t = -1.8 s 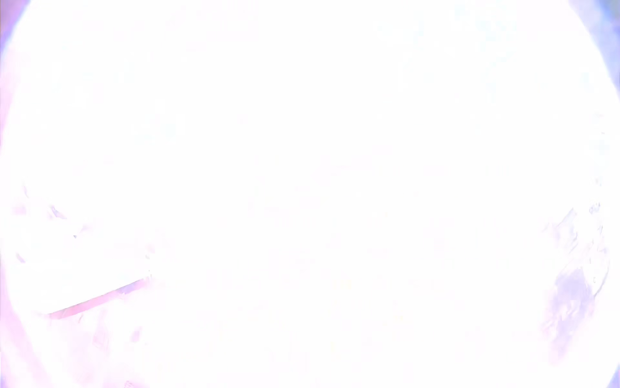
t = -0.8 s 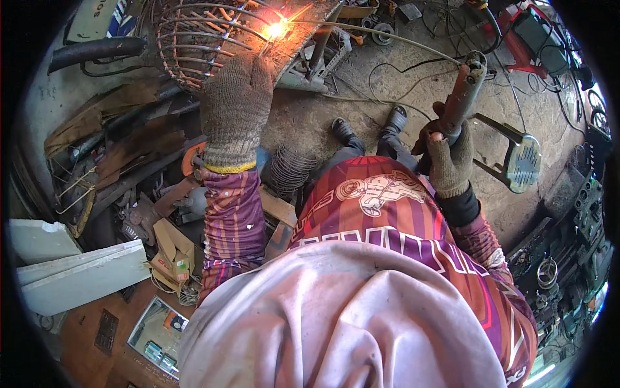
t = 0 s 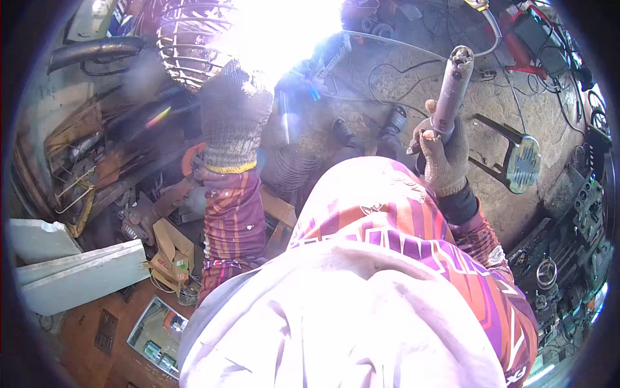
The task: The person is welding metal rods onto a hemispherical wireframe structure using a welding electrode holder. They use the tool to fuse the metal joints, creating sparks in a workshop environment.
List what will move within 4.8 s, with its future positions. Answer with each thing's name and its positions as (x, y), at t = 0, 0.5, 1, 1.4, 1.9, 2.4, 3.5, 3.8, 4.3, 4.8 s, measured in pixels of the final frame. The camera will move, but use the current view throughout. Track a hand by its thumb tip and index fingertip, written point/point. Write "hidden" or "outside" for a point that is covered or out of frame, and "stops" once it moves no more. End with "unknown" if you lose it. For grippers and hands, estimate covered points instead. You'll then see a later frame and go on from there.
thin metal filler rod: (264, 52) (263, 54) (263, 57) (268, 58) (267, 55) (269, 65) (268, 49) stops
left hand: (269, 71)/(258, 63) (258, 73)/(249, 67) (259, 71)/(250, 75) (264, 72)/(257, 75) (267, 88)/(259, 76) (262, 79)/(259, 81) (268, 59)/(258, 60) (267, 59)/(259, 58) (267, 63)/(254, 60) (269, 61)/(261, 64)
right hand: (424, 129)/(428, 105) (433, 132)/(436, 104) (425, 131)/(431, 105) (424, 129)/(428, 106) (429, 132)/(436, 103) (435, 137)/(437, 103) (433, 136)/(437, 106) (429, 135)/(435, 105) (445, 125)/(428, 101) (434, 135)/(433, 103)

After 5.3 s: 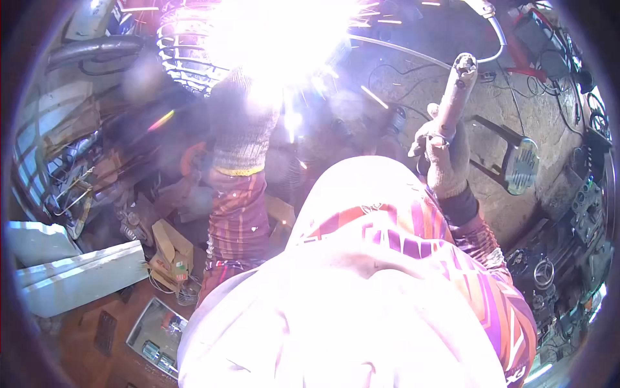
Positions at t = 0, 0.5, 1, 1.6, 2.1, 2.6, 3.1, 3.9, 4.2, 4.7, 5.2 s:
welding electrode holder with electrode: (455, 96) (462, 100) (459, 101) (454, 98) (452, 97) (450, 96) (470, 105) (463, 100) (466, 100) (470, 118) (448, 131)
thin metal filler rod: (270, 53) (269, 55) (266, 55) (267, 52) (269, 51) (270, 52) (271, 54) (268, 62) (266, 65) (269, 73) (268, 73)
left hand: (257, 73)/(249, 69) (268, 68)/(257, 68) (268, 64)/(256, 67) (269, 62)/(260, 64) (268, 63)/(260, 61) (273, 71)/(262, 61) (268, 76)/(260, 76) (267, 79)/(262, 77) (263, 81)/(257, 77) stops
right hand: (435, 136)/(427, 107) (441, 143)/(436, 106) (436, 143)/(432, 112) (433, 142)/(430, 110) (428, 142)/(431, 108) (431, 138)/(428, 108) (446, 148)/(443, 108) (440, 141)/(436, 109) (444, 139)/(440, 109) (436, 152)/(444, 120) (415, 155)/(432, 135)

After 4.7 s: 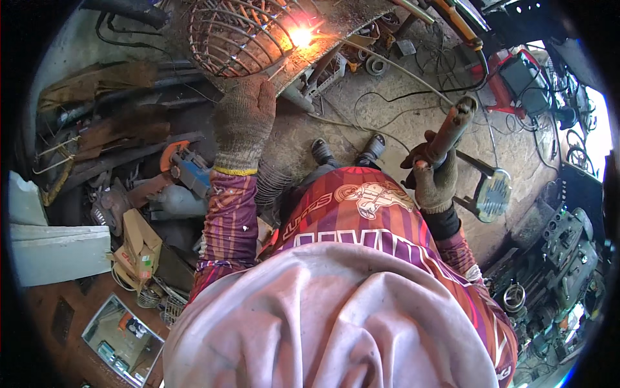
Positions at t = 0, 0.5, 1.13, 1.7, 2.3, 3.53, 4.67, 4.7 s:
welding electrode holder with electrode: (449, 132) (429, 144) (422, 144) (431, 141) (427, 140) (434, 139) (427, 131) (427, 131)
left hand: (269, 83)/(263, 80) (272, 79)/(267, 76) (274, 82)/(268, 78) (272, 85)/(269, 78) (274, 80)/(270, 78) (274, 78)/(270, 75) (267, 95)/(264, 87) (267, 95)/(264, 87)
right hand: (417, 158)/(425, 134) (397, 163)/(413, 147) (389, 164)/(412, 143) (391, 164)/(413, 138) (392, 162)/(408, 145) (395, 159)/(420, 126) (391, 151)/(414, 129) (389, 153)/(413, 128)

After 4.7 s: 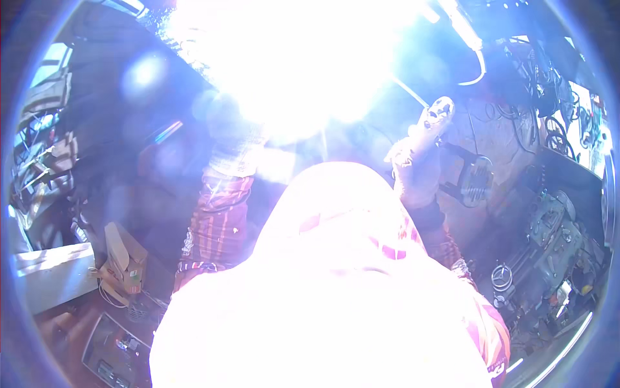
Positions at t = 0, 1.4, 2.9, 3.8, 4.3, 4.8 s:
welding electrode holder with electrode: (428, 129) (419, 119) (418, 115) (417, 116) (416, 116) (434, 128)
left hand: (261, 91)/(257, 82) (262, 78)/(253, 76) stops
right hand: (391, 151)/(414, 125) (393, 145)/(395, 131) (395, 145)/(398, 119) (394, 144)/(394, 130) (394, 143)/(394, 129) (408, 153)/(411, 125)

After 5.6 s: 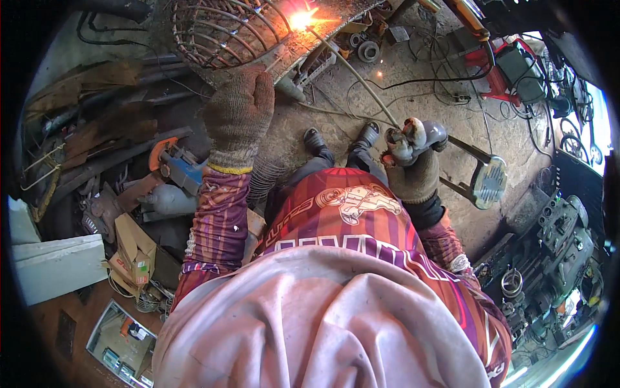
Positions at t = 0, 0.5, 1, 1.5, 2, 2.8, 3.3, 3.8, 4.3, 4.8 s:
welding electrode holder with electrode: (400, 145) (399, 142) (411, 140) (425, 131) (417, 124) (414, 122) (420, 125) (416, 123) (417, 122) (422, 132)
left hand: (267, 75)/(261, 71) (268, 76)/(265, 71) (266, 77)/(261, 69) (267, 76)/(259, 69) (261, 78)/(253, 67) (263, 75)/(256, 66) (264, 76)/(255, 66) (263, 77)/(255, 67) (258, 93)/(256, 90) (265, 78)/(261, 71)
right hand: (381, 159)/(397, 129) (383, 155)/(396, 128) (384, 155)/(405, 126) (395, 156)/(412, 128) (391, 151)/(403, 120) (377, 151)/(399, 113) (391, 150)/(404, 120) (388, 151)/(403, 121) (394, 143)/(402, 115) (395, 155)/(408, 125)

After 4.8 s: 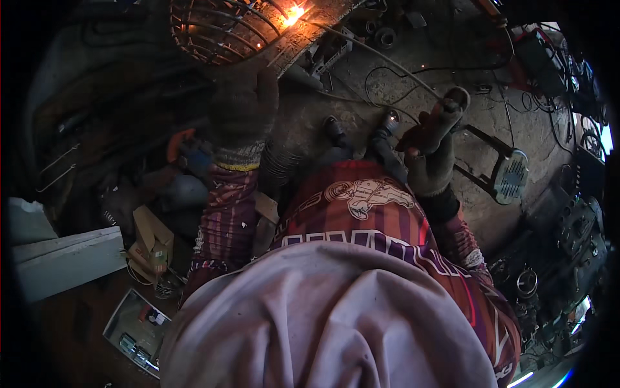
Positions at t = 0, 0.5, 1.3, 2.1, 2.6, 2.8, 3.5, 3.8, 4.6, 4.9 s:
welding electrode holder with electrode: (439, 125) (430, 123) hidden (430, 119) (436, 122) (439, 123) (433, 117) (433, 116) (444, 115) (430, 116)
left hand: (271, 71)/(266, 64) (273, 70)/(266, 60) (272, 71)/(266, 64) (271, 68)/(264, 62) (258, 78)/(247, 74) (270, 72)/(264, 69) (271, 69)/(266, 64) (272, 69)/(266, 63) (265, 74)/(263, 76) (272, 70)/(264, 65)
right hand: (410, 150)/(425, 117) (399, 148)/(415, 125) (406, 152)/(422, 114) (397, 146)/(416, 114) (395, 143)/(411, 109) (408, 155)/(421, 113) (400, 146)/(418, 117) (399, 145)/(417, 114) (413, 146)/(424, 112) (403, 144)/(419, 113)

